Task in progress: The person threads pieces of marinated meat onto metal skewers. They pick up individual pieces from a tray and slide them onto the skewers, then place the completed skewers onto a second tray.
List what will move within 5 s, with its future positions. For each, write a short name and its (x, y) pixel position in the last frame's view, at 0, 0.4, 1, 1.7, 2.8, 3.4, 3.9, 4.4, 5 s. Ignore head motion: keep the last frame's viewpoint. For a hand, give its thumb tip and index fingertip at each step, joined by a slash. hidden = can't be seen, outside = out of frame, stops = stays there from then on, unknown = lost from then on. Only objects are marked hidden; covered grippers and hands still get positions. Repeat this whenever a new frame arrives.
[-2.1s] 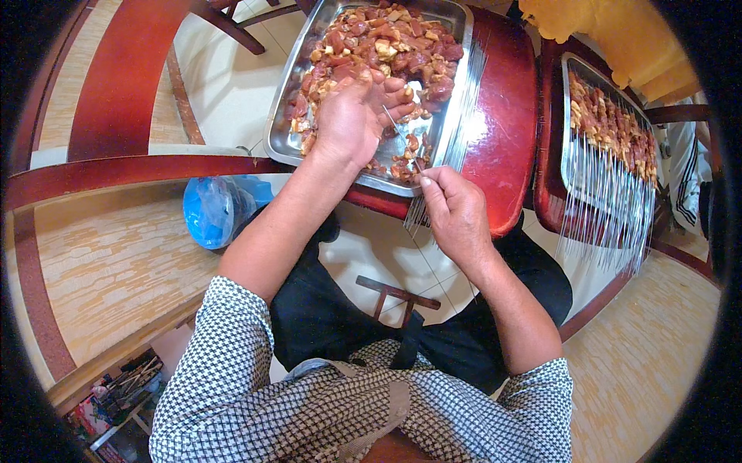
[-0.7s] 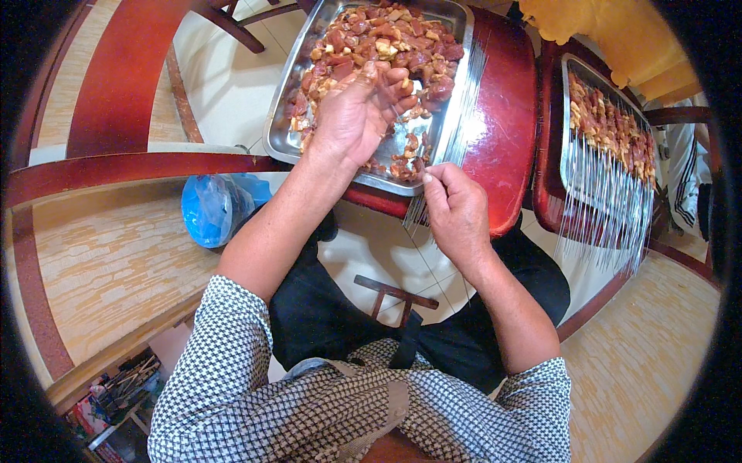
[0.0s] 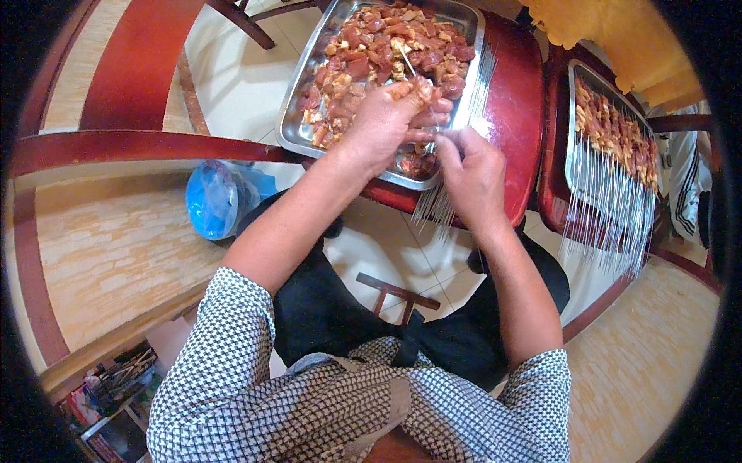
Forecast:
thin metal skewer: (436, 125) (455, 130) (442, 138) (442, 138) (441, 138) (432, 148) (429, 147) (418, 145) (418, 144)
red chunk of lean meat: (423, 90) (443, 98) (430, 109) (430, 111) (430, 109) (420, 121) (418, 122) (406, 118) (409, 118)
pale piece of fatty meat: hidden hidden (340, 50) hidden (348, 73) (365, 55) (376, 63) stops
left hand: (424, 89)/(433, 94) (343, 87)/(333, 78) (340, 52)/(366, 56) (329, 78)/(341, 69) (350, 74)/(356, 80) (356, 52)/(374, 44) (365, 55)/(380, 48) stops
right hand: (443, 139)/(446, 142) (463, 151)/(462, 153) (452, 159)/(452, 161) (452, 158)/(452, 161) (452, 158)/(453, 161) (444, 168)/(445, 170) (440, 166)/(443, 170) (427, 164)/(432, 169) (425, 161)/(432, 168)

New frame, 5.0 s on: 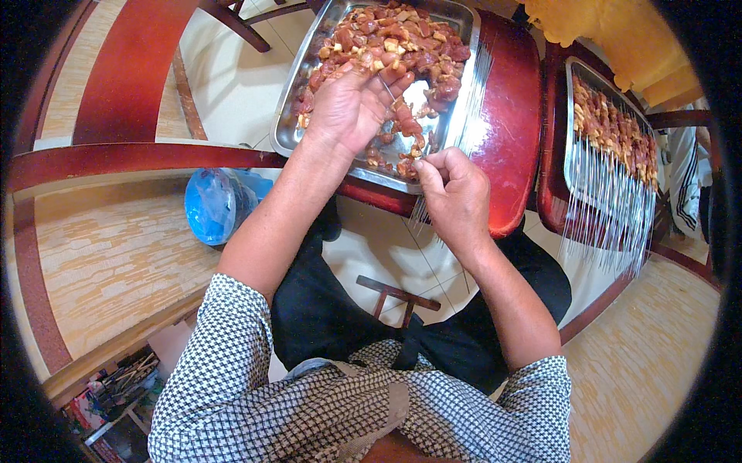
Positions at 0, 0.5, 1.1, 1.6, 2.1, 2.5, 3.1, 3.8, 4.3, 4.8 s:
pale piece of fatty meat: (376, 65) (376, 67) (391, 76) (386, 87) stops
left hand: (366, 57)/(378, 47) (368, 60)/(381, 51) (381, 67)/(397, 58) (362, 56)/(383, 52) (362, 62)/(377, 58) (367, 60)/(382, 58) (370, 65)/(387, 69) (373, 65)/(389, 63) (376, 68)/(393, 69) (379, 71)/(394, 71)

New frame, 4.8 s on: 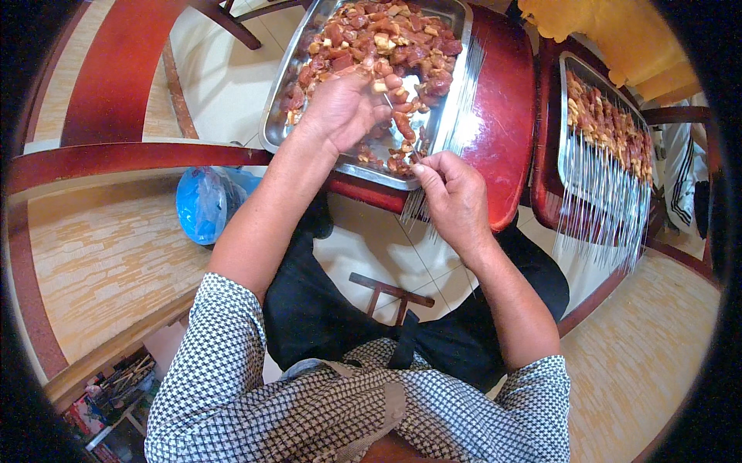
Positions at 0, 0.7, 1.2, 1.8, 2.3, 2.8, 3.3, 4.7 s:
thin metal skewer: (414, 150) (413, 151) (413, 152) (406, 143) (405, 140) (414, 133) (468, 113) (439, 129)
red chunk of lean meat: (403, 125) (403, 128) (403, 129) (394, 114) (386, 103) (397, 91) (454, 67) (422, 84)
pale piece of fatty meat: (379, 86) (379, 90) (381, 91) (377, 88) (374, 83) (388, 73) (450, 47) (411, 67)
brownish strip of marinated meat: hidden hidden hidden hidden hidden hidden (345, 65) (362, 60)
left hand: (369, 66)/(385, 66) (371, 67)/(386, 74) (373, 68)/(390, 76) (369, 65)/(387, 71) (366, 61)/(385, 69) (341, 52)/(380, 57) (346, 65)/(352, 65) (344, 47)/(366, 41)
right hand: (419, 168)/(426, 173) (419, 172)/(425, 175) (417, 172)/(428, 177) (414, 165)/(418, 172) (418, 166)/(425, 171) (424, 158)/(429, 166) (469, 143)/(469, 152) (448, 158)/(450, 162)

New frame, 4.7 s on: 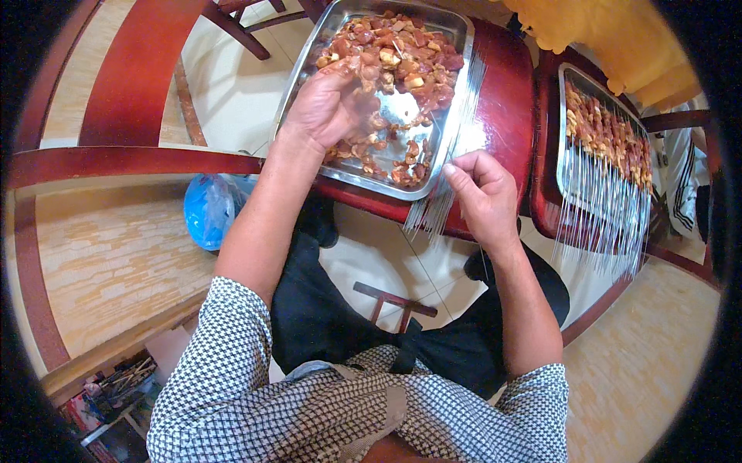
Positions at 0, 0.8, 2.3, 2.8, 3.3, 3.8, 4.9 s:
thin metal skewer: (441, 141) (434, 147) (431, 151) (439, 147) (438, 145) (424, 157) (423, 159)
red chunk of lean meat: (424, 98) (417, 107) (413, 112) (423, 102) (420, 103) (403, 121) (401, 125)
pale piece of fatty meat: (414, 82) (405, 90) (405, 95) (415, 84) (411, 86) (390, 103) (389, 108)
brownish strip of marinated meat: (368, 75) (380, 81) (394, 84) (401, 79) (390, 79) (365, 65) (359, 69)
left hand: (350, 63)/(371, 56) (374, 72)/(380, 61) (397, 93)/(405, 89) (387, 83)/(398, 79) (375, 77)/(386, 71) (352, 65)/(368, 57) (351, 68)/(367, 63)
right hand: (448, 169)/(451, 173) (441, 174)/(446, 178) (438, 177)/(443, 183) (445, 172)/(449, 176) (445, 173)/(448, 179) (435, 185)/(439, 190) (436, 189)/(441, 194)

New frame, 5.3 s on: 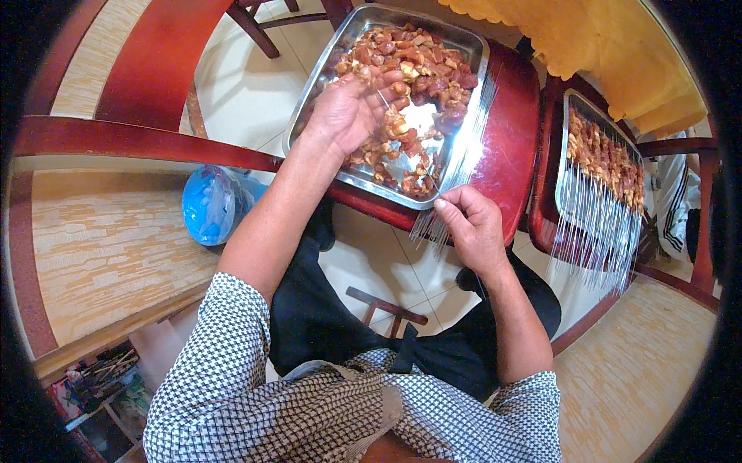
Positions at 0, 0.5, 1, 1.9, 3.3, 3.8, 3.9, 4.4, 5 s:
thin metal skewer: (429, 176) (430, 175) (432, 177) (434, 176) (425, 168) (423, 163) (425, 161) (447, 192) (445, 285)
red chunk of lean meat: (410, 142) (412, 142) (414, 144) (417, 142) (408, 136) (405, 130) (410, 128) (430, 155) (431, 251)
pale piece of fatty meat: (398, 126) (400, 126) (407, 127) (410, 126) (403, 120) (400, 113) (403, 111) (422, 138) (424, 233)
brownish strip of marinated meat: (373, 81) (377, 84) (385, 89) (390, 89) (387, 87) (387, 88) (395, 92) (411, 115) (412, 188)
left hand: (367, 70)/(381, 67) (375, 72)/(388, 69) (387, 79)/(400, 79) (389, 80)/(403, 82) (379, 75)/(399, 78) (380, 76)/(402, 78) (389, 79)/(412, 83) (406, 90)/(427, 98) (393, 152)/(419, 156)
right hand: (439, 205)/(443, 209) (442, 203)/(445, 209) (443, 205)/(443, 210) (444, 202)/(445, 207) (436, 192)/(432, 204) (432, 188)/(433, 193) (433, 186)/(435, 190) (458, 219)/(458, 223) (452, 311)/(454, 307)

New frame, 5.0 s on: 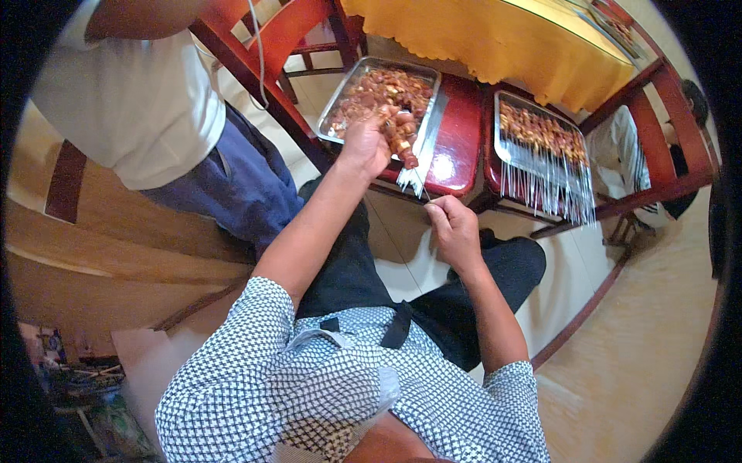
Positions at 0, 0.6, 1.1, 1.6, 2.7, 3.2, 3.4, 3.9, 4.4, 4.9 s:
thin metal skewer: (422, 186) (416, 203) (428, 208) (427, 195) (424, 200) (423, 208) (418, 210) (420, 213) (421, 215) (426, 217)
red chunk of lean meat: (408, 159) (403, 174) (415, 180) (417, 164) (418, 171) (416, 185) (411, 189) (415, 194) (413, 196) (420, 198)
pale piece of fatty meat: (402, 146) (397, 160) (408, 165) (412, 150) (414, 153) (409, 165) (404, 165) (410, 180) (410, 183) (417, 185)
brownish strip of marinated meat: (394, 127) (387, 139) (399, 148) (400, 140) (408, 138) (404, 148) (400, 151) (405, 161) (403, 163) (409, 167)
left hand: (383, 107)/(396, 109) (367, 119)/(386, 125) (387, 127)/(398, 136) (394, 138)/(414, 146) (411, 161)/(415, 156) (403, 166)/(412, 170) (391, 152)/(401, 157) (403, 167)/(410, 172) (401, 167)/(408, 172) (408, 170)/(414, 175)
right hand: (431, 207)/(433, 209) (421, 226)/(423, 229) (434, 228)/(439, 232) (436, 219)/(437, 220) (424, 221)/(426, 226) (423, 224)/(428, 228) (419, 227)/(425, 231) (421, 229)/(427, 233) (422, 231)/(431, 234) (426, 232)/(435, 237)

